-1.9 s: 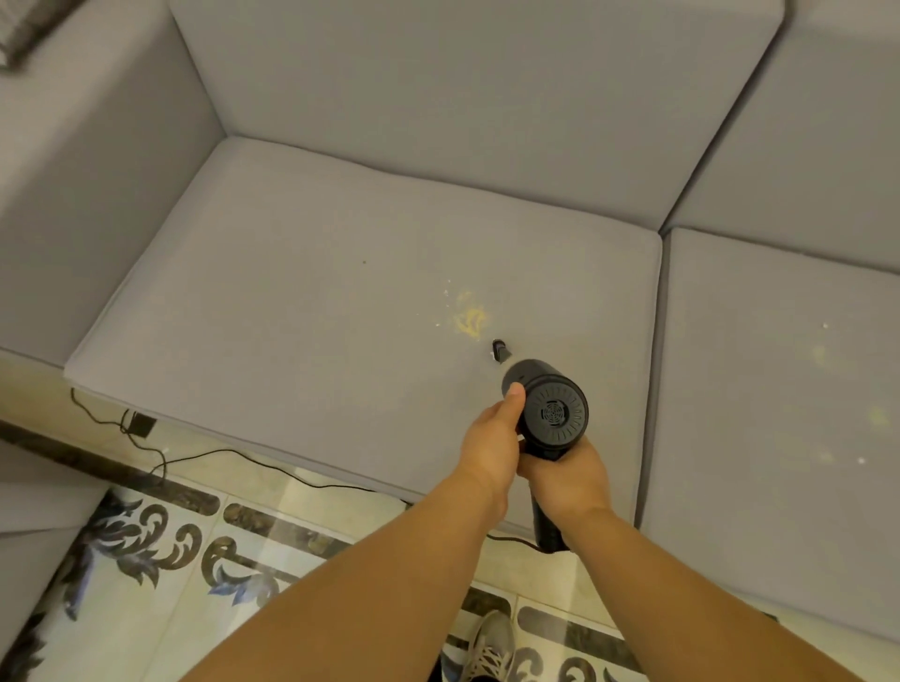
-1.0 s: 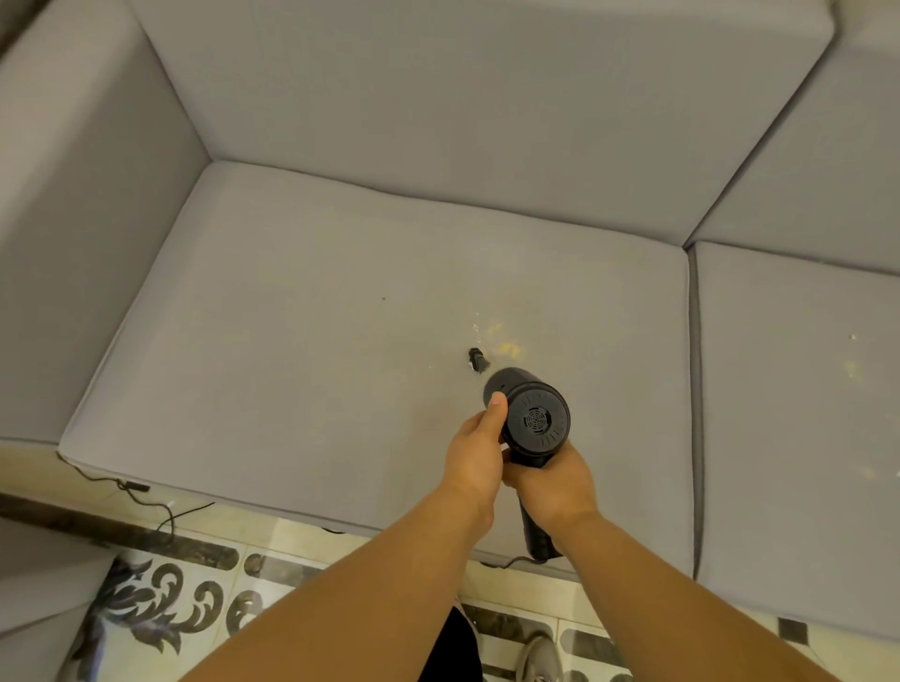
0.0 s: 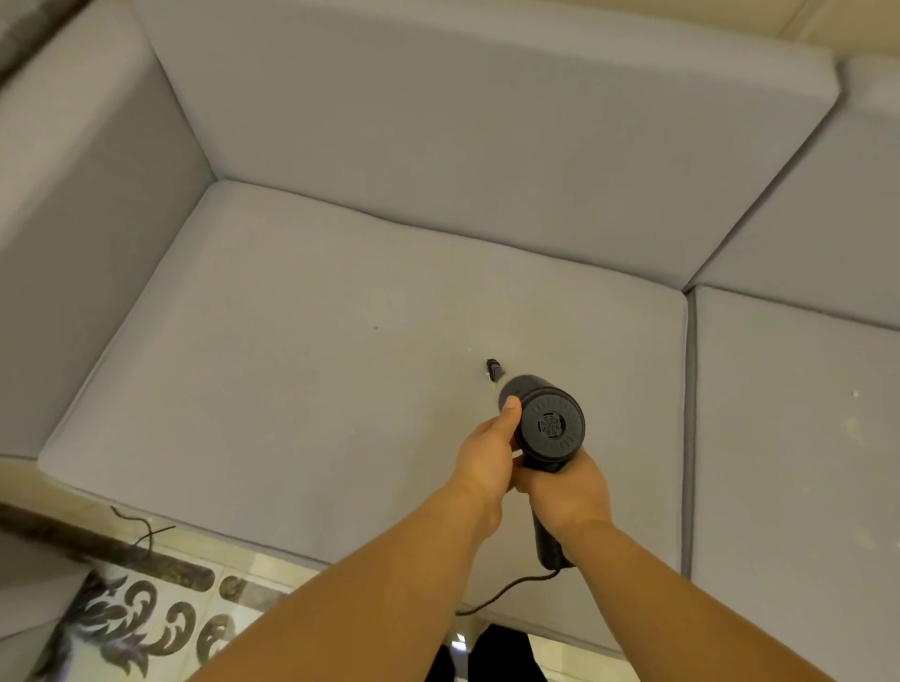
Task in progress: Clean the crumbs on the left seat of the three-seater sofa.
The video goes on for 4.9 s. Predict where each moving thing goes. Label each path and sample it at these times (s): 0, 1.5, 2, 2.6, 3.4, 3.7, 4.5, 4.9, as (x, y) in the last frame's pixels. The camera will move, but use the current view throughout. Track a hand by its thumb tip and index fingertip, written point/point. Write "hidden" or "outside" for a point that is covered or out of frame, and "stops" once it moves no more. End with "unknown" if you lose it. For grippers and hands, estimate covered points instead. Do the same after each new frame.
black handheld vacuum cleaner: (544, 418) (538, 349) (586, 344) (612, 306) (568, 328) (572, 371) (510, 415) (496, 440)
left hand: (516, 400)/(530, 416) (510, 330)/(523, 348) (563, 324)/(569, 344) (591, 286)/(589, 309) (547, 311)/(555, 328) (548, 357)/(552, 371) (478, 408)/(488, 421) (462, 434)/(478, 441)
right hand: (513, 479)/(521, 453) (523, 409)/(521, 388) (562, 407)/(564, 383) (584, 366)/(589, 340) (560, 392)/(553, 370) (564, 441)/(557, 412) (508, 493)/(502, 464) (491, 516)/(486, 485)

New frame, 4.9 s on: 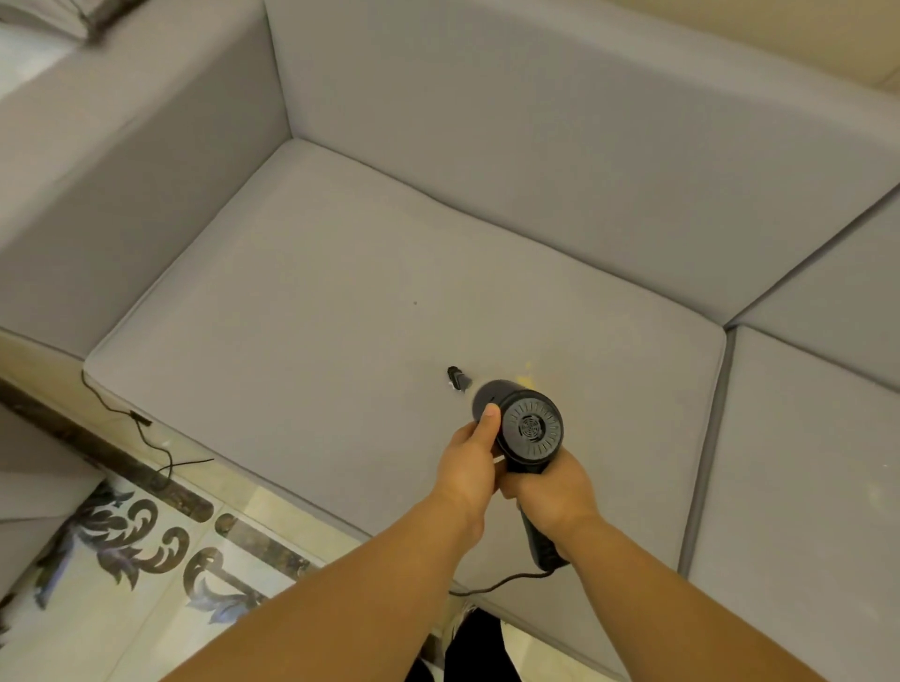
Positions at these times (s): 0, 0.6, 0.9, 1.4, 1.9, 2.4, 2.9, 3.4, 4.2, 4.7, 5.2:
black handheld vacuum cleaner: (523, 420) (499, 414) (571, 410) (576, 393) (546, 383) (652, 397) (641, 407) (663, 457) (638, 445) (596, 451) (530, 493)
left hand: (494, 405)/(505, 418) (468, 401)/(480, 410) (542, 392)/(554, 407) (549, 373)/(562, 390) (519, 364)/(531, 381) (633, 375)/(637, 394) (621, 387)/(617, 403) (643, 437)/(641, 450) (616, 422)/(613, 436) (574, 431)/(570, 445) (501, 479)/(504, 486)
right hand: (504, 491)/(503, 463) (484, 481)/(481, 454) (550, 477)/(550, 453) (558, 459)/(553, 441) (535, 445)/(529, 428) (626, 464)/(624, 441) (615, 473)/(611, 449) (627, 526)/(629, 500) (595, 508)/(601, 483) (564, 522)/(566, 490) (502, 570)/(504, 534)

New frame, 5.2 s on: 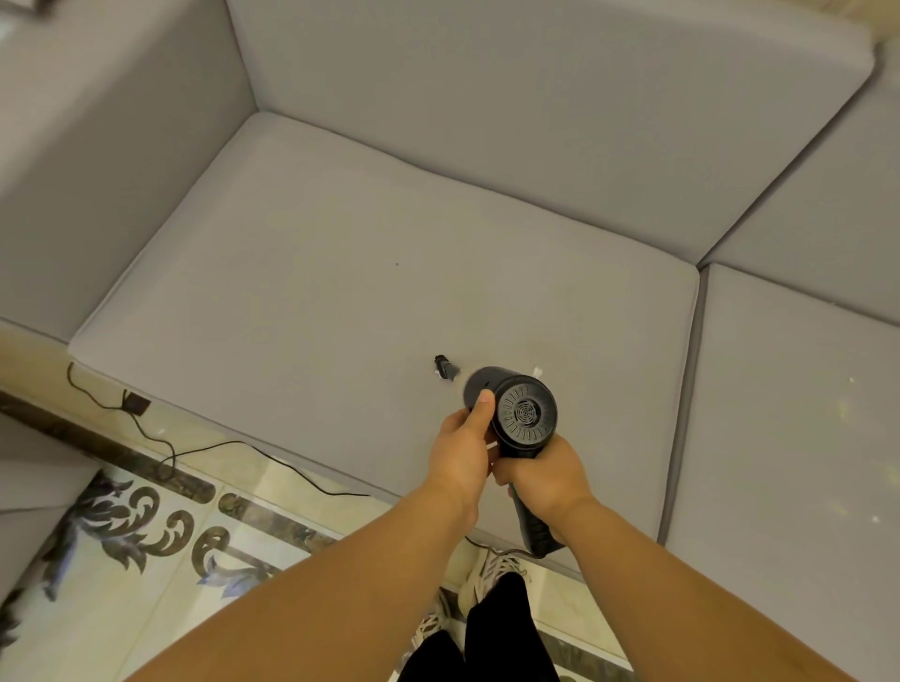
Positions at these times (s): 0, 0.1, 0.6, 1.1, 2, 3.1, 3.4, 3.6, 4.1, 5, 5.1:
black handheld vacuum cleaner: (517, 406) (529, 413) (508, 426) (630, 459) (679, 418) (650, 340) (670, 365) (694, 387) (695, 484) (653, 518) (697, 517)
left hand: (489, 391)/(493, 404) (501, 396)/(506, 409) (477, 411)/(484, 421) (608, 439)/(611, 452) (662, 398)/(652, 405) (632, 321)/(626, 341) (652, 349)/(645, 368) (677, 373)/(664, 393) (678, 469)/(672, 480) (632, 505)/(635, 511) (676, 501)/(672, 506)
right hand: (497, 480)/(497, 451) (506, 485)/(508, 457) (488, 499)/(487, 471) (601, 527)/(601, 498) (632, 477)/(638, 450) (624, 404)/(620, 382) (651, 432)/(643, 414) (675, 460)/(668, 442) (666, 560)/(658, 534) (610, 583)/(612, 553) (641, 573)/(651, 542)

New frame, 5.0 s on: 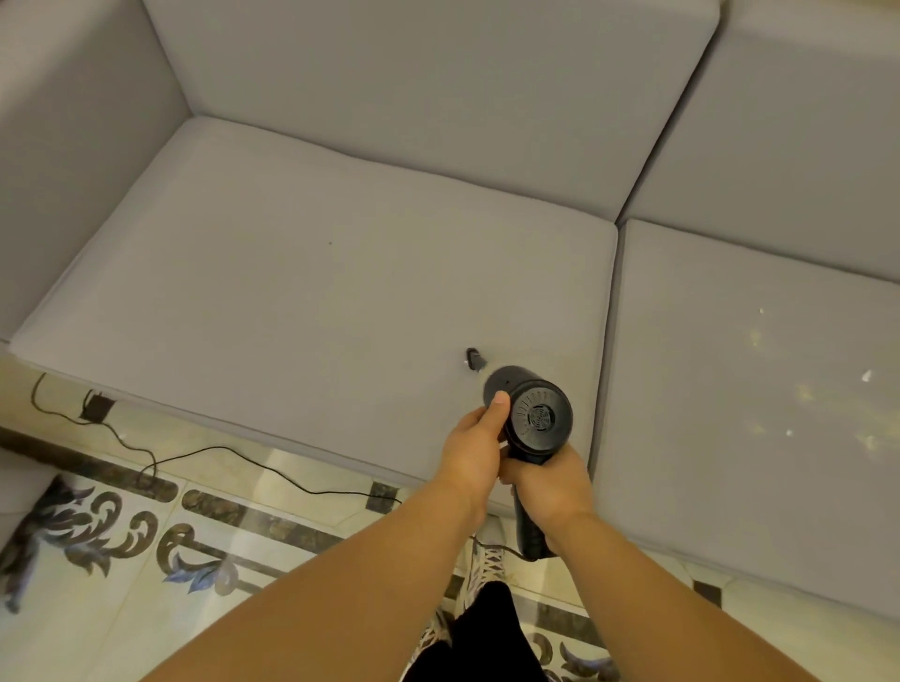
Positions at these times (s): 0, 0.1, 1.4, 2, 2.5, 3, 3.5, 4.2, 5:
black handheld vacuum cleaner: (532, 411) (570, 405) (539, 431) (484, 440) (382, 385) (424, 328) (501, 364) (495, 419) (546, 405)
left hand: (503, 394)/(515, 407) (542, 387)/(550, 400) (514, 418)/(516, 428) (454, 428)/(463, 440) (348, 377)/(363, 391) (391, 316)/(401, 332) (471, 353)/(484, 368) (464, 409)/(473, 418) (519, 387)/(527, 401)
right hand: (500, 476)/(504, 452) (528, 465)/(537, 437) (507, 500)/(509, 472) (452, 506)/(455, 480) (370, 451)/(370, 420) (410, 390)/(409, 374) (482, 432)/(482, 412) (464, 486)/(470, 452) (510, 463)/(519, 437)

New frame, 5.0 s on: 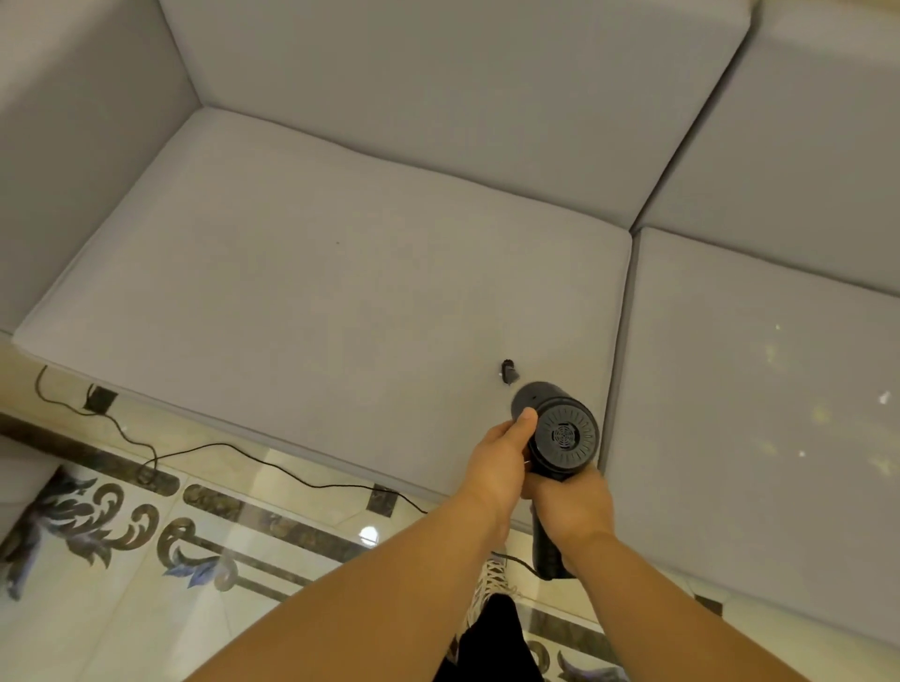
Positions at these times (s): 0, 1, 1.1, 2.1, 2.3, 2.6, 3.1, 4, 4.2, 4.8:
black handheld vacuum cleaner: (557, 427) (520, 414) (498, 408) (501, 265) (462, 257) (418, 242) (434, 199) (462, 325) (426, 398) (712, 453)
left hand: (531, 410)/(537, 422) (494, 402)/(494, 414) (473, 396)/(474, 408) (475, 249)/(486, 264) (437, 243)/(449, 259) (391, 229)/(406, 247) (410, 190)/(423, 204) (435, 327)/(444, 338) (394, 385)/(410, 403) (694, 425)/(675, 450)
right hand: (517, 485)/(527, 459) (479, 469)/(487, 442) (460, 463)/(470, 436) (475, 319)/(480, 297) (446, 309)/(450, 286) (415, 296)/(411, 279) (427, 251)/(425, 233) (464, 397)/(457, 381) (427, 469)/(420, 439) (668, 540)/(668, 512)

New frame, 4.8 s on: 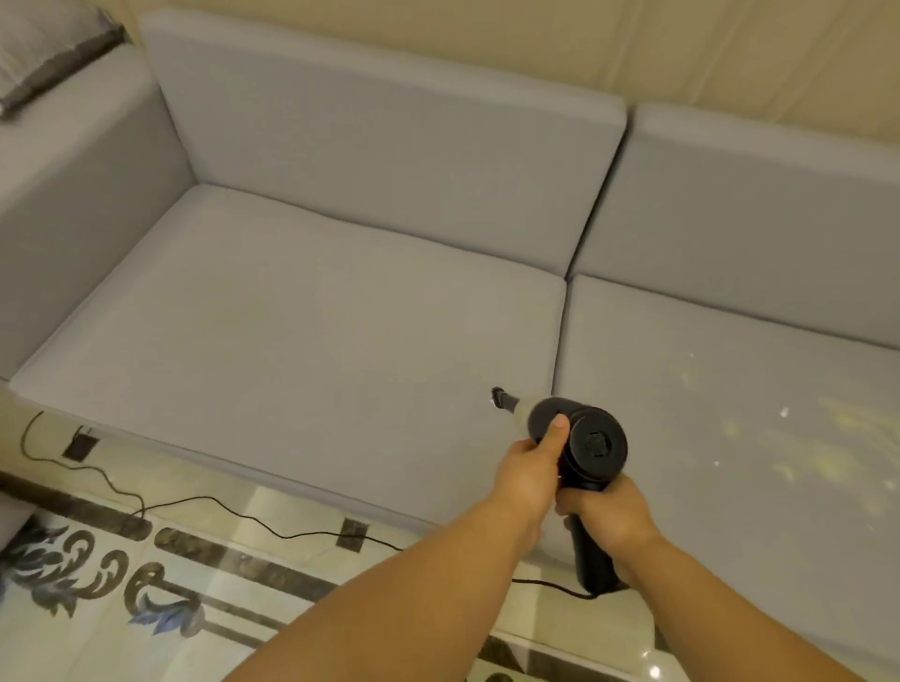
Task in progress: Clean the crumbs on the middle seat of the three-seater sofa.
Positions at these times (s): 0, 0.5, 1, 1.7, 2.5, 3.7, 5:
black handheld vacuum cleaner: (584, 440) (832, 536) outside (895, 529) (852, 502) outside outside
left hand: (560, 415)/(560, 441) (838, 519)/(826, 539) outside outside/(869, 530) (861, 488)/(839, 506) outside outside
right hand: (557, 512)/(558, 491) (776, 600)/(776, 570) (899, 623)/(896, 595) (869, 590)/(860, 561) (843, 561)/(830, 538) outside (885, 516)/(876, 491)

